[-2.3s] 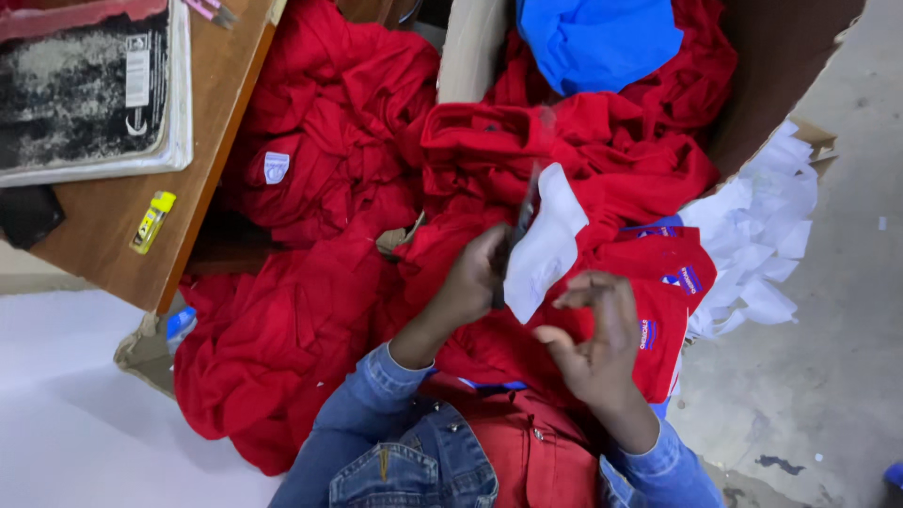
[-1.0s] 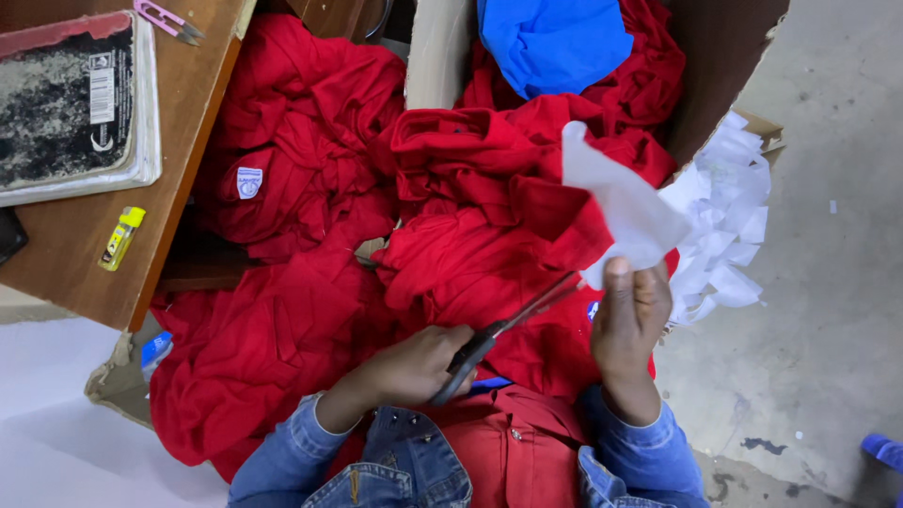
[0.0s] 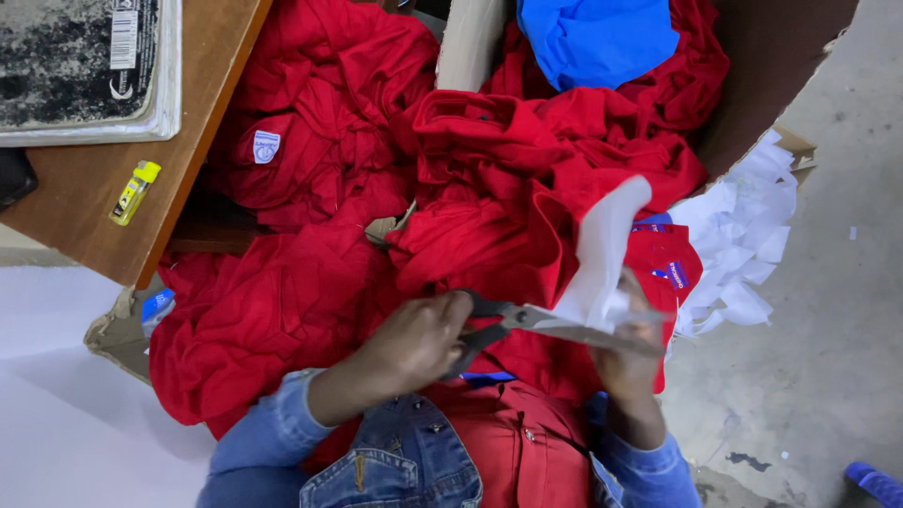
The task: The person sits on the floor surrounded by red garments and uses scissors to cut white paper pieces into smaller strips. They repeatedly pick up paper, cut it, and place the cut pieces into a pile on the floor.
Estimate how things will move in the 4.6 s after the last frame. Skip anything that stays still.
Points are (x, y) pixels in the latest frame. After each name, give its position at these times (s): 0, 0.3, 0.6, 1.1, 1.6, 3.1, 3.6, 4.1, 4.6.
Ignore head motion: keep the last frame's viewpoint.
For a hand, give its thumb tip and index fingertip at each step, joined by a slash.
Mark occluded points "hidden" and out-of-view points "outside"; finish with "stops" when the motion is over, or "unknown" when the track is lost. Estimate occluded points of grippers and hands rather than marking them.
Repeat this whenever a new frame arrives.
black-handled scissors: (519, 317) (480, 322) (465, 326) (475, 344) (479, 345) (431, 358) (445, 367) (478, 364) (487, 328)
white backing paper: (600, 261) (556, 281) (609, 309) (563, 329) (570, 335) (516, 348) (544, 391) (507, 391) (507, 380)
red polo shirt: (494, 247) (490, 249) (497, 251) (496, 250) (489, 245) (483, 233) (491, 234) (483, 234) (483, 231)
left hand: (462, 348)/(464, 322) (415, 310)/(418, 299) (412, 357)/(414, 335) (443, 383)/(430, 363) (455, 381)/(433, 365) (379, 391)/(380, 376) (401, 397)/(395, 388) (432, 400)/(427, 384) (458, 372)/(446, 362)
right hand: (591, 305)/(596, 277) (537, 327)/(557, 293) (637, 304)/(643, 288) (573, 335)/(573, 331) (573, 343)/(559, 335) (572, 333)/(562, 339) (575, 344)/(565, 341) (537, 366)/(531, 356) (549, 354)/(540, 350)

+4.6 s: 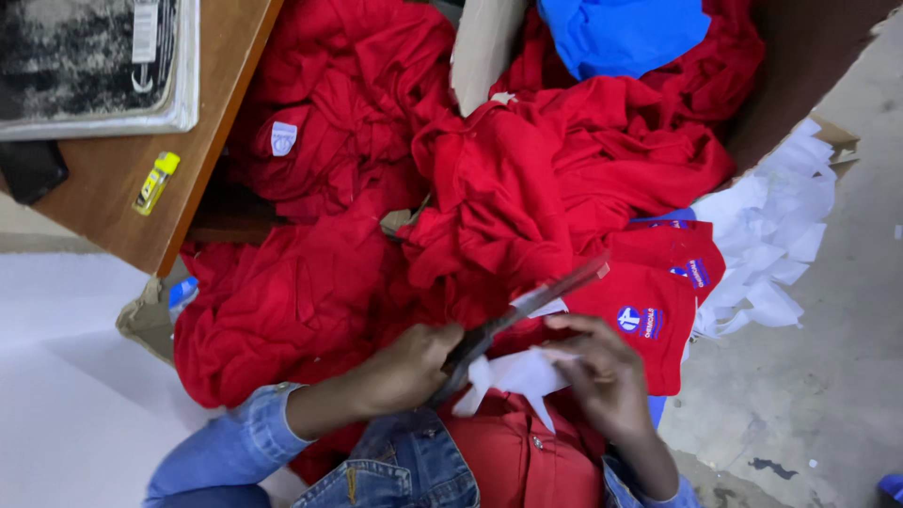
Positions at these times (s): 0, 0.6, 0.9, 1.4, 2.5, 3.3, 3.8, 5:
black-handled scissors: (497, 325) (551, 181) (305, 195) outside (521, 301) (567, 277) (498, 172) (544, 137)
white backing paper: hidden hidden hidden hidden (520, 385) (586, 273) (594, 292) (613, 257)
red polo shirt: (494, 226) (502, 205) (413, 240) (196, 359) (268, 335) stops
red polo shirt: (614, 308) (614, 308) (584, 316) (538, 298) (515, 310) (482, 291) (492, 282) (497, 263)
left hand: (466, 368)/(454, 357) (519, 218)/(508, 194) (324, 204)/(331, 200) (39, 403)/(18, 402) (497, 398)/(517, 357) (571, 362)/(571, 328) (536, 233)/(529, 210) (542, 201)/(534, 183)
right hand: (559, 353)/(549, 348) (753, 251)/(783, 255) (637, 246)/(643, 222) (684, 232)/(683, 226) (551, 326)/(549, 330) (619, 307)/(609, 297) (646, 309)/(626, 283) (597, 277)/(593, 265)

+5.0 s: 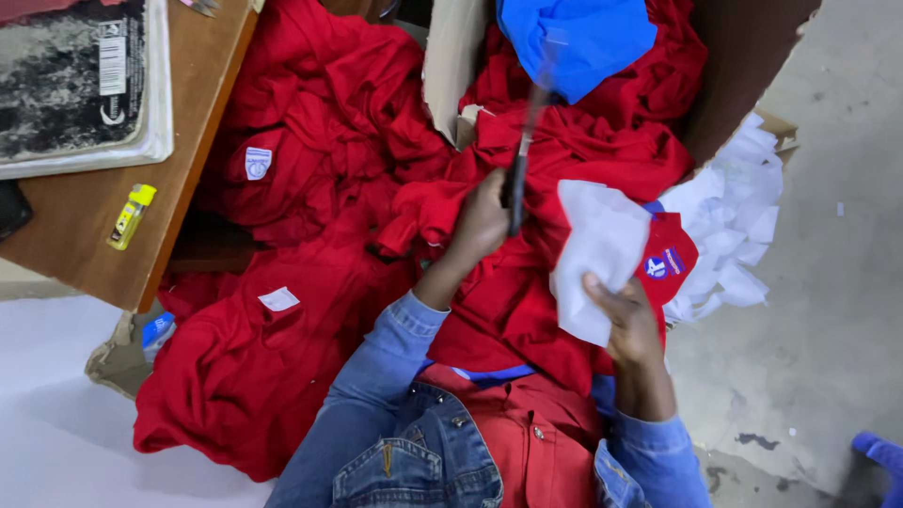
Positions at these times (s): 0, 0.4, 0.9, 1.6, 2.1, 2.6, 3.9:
black-handled scissors: (523, 148) (480, 259) (488, 342) (513, 325) (513, 325) (518, 311) (488, 340)
white backing paper: (598, 257) (616, 254) (632, 240) (631, 276) (604, 290) (585, 302) (667, 298)
red polo shirt: (494, 268) (510, 253) (503, 242) (498, 246) (494, 247) (493, 242) (521, 254)
left hand: (525, 209)/(517, 192) (495, 324)/(484, 314) (466, 388)/(454, 377) (484, 363)/(478, 351) (491, 352)/(487, 341) (507, 349)/(492, 337) (453, 380)/(440, 368)
right hand: (585, 276)/(580, 265) (627, 249)/(617, 236) (636, 253)/(629, 223) (608, 297)/(612, 271) (592, 310)/(595, 275) (564, 321)/(566, 288) (649, 298)/(650, 300)

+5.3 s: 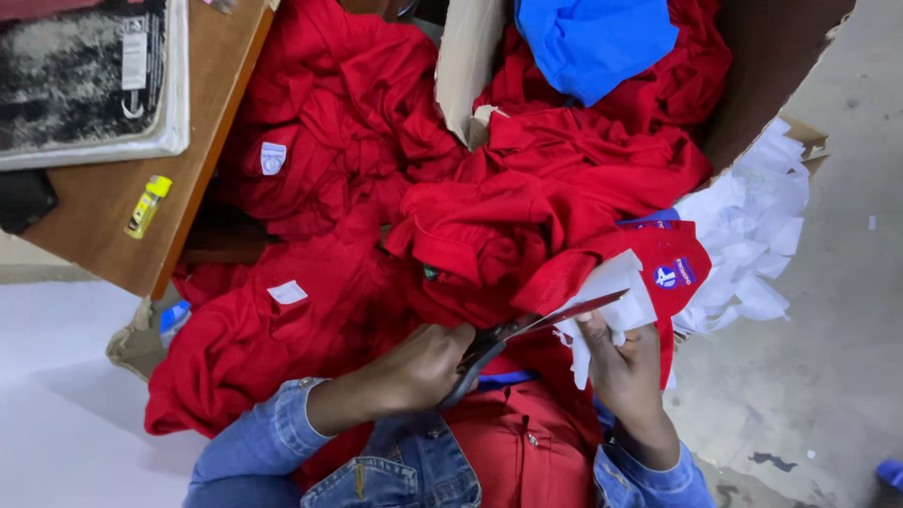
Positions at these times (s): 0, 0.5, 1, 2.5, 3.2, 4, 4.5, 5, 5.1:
black-handled scissors: (499, 336) (511, 328) (480, 334) (510, 330) (485, 318) (453, 340) (474, 323) (559, 191) (498, 187)
white backing paper: (607, 308) (590, 316) (589, 332) (616, 297) (576, 343) (523, 358) (517, 366) (750, 285) hidden
red polo shirt: (508, 247) (506, 247) (506, 248) (498, 251) (500, 251) (489, 253) (482, 246) (497, 232) (473, 235)
left hand: (478, 374)/(463, 361) (488, 372)/(473, 353) (424, 351)/(425, 334) (484, 370)/(466, 359) (435, 346)/(434, 327) (403, 380)/(401, 366) (448, 361)/(434, 355) (529, 228)/(525, 197) (491, 226)/(486, 207)
right hand: (584, 308)/(577, 333) (567, 321)/(589, 361) (663, 295)/(584, 301) (587, 310)/(570, 307) (609, 339)/(579, 315) (519, 334)/(519, 344) (510, 350)/(511, 365) (798, 265)/(773, 247) (800, 264)/(810, 268)

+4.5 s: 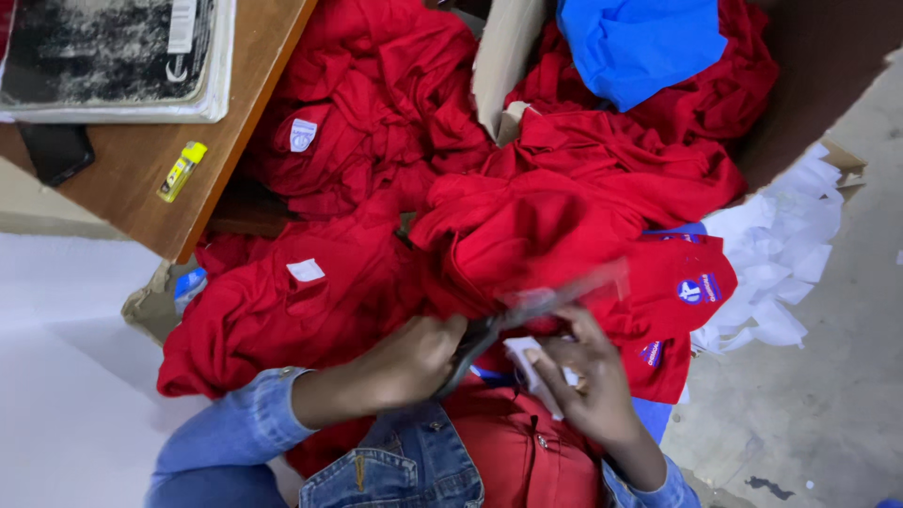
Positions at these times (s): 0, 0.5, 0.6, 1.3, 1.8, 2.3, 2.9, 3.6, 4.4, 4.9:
black-handled scissors: (497, 323) (591, 200) (530, 190) (140, 235) (292, 283) (224, 300) (334, 323) (258, 287) (506, 230) (574, 258)
white backing paper: (539, 370) (777, 313) hidden hidden hidden hidden hidden hidden hidden hidden
red polo shirt: (515, 247) (524, 235) (500, 236) (261, 298) (258, 297) (279, 313) (267, 320) (257, 327) stops
red polo shirt: (663, 282) (663, 282) (663, 282) (586, 312) (521, 293) (520, 277) (493, 295) (527, 279) (594, 249) (629, 242)
left hand: (467, 358)/(454, 351) (557, 234)/(556, 202) (519, 228)/(516, 210) (162, 262)/(136, 244) (288, 287)/(281, 280) (235, 317)/(222, 301) (309, 338)/(306, 321) (252, 299)/(235, 292) (537, 302)/(525, 252) (570, 301)/(569, 276)
right hand: (534, 353)/(532, 368) (831, 298)/(805, 277) (832, 296)/(841, 302) (706, 275)/(705, 290) (713, 286)/(707, 299) (716, 272)/(713, 288) (694, 271)/(692, 266) unknown

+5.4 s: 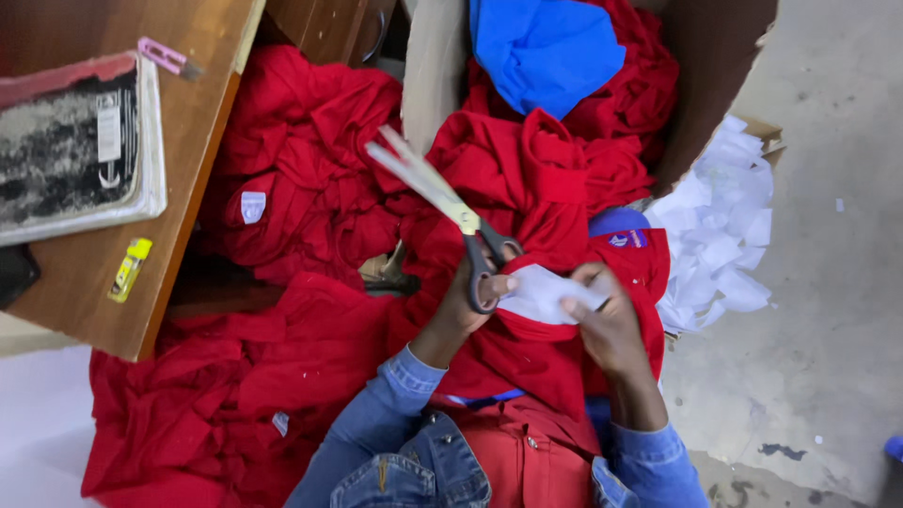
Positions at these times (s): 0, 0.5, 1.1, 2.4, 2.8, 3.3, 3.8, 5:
black-handled scissors: (468, 222) (522, 264) (470, 221) (523, 240) (511, 211) (462, 407) (490, 368) (518, 351)
white backing paper: (547, 295) (586, 269) (657, 255) (592, 292) (579, 313) (608, 272) (590, 298) (583, 315)
red polo shirt: (529, 247) (496, 272) (537, 273) (520, 275) (518, 277) (504, 277) (496, 272) (487, 267)
left hand: (520, 281)/(510, 252) (573, 337)/(543, 292) (520, 295)/(511, 272) (542, 321)/(546, 281) (509, 262)/(490, 242) (430, 442)/(431, 434) (473, 410)/(463, 402) (504, 397)/(488, 383)
right hand: (566, 306)/(578, 275) (634, 305)/(640, 311) (723, 286)/(705, 253) (550, 336)/(591, 307) (591, 295)/(581, 295) (631, 257)/(612, 247) (596, 293)/(591, 323) (589, 320)/(586, 307)

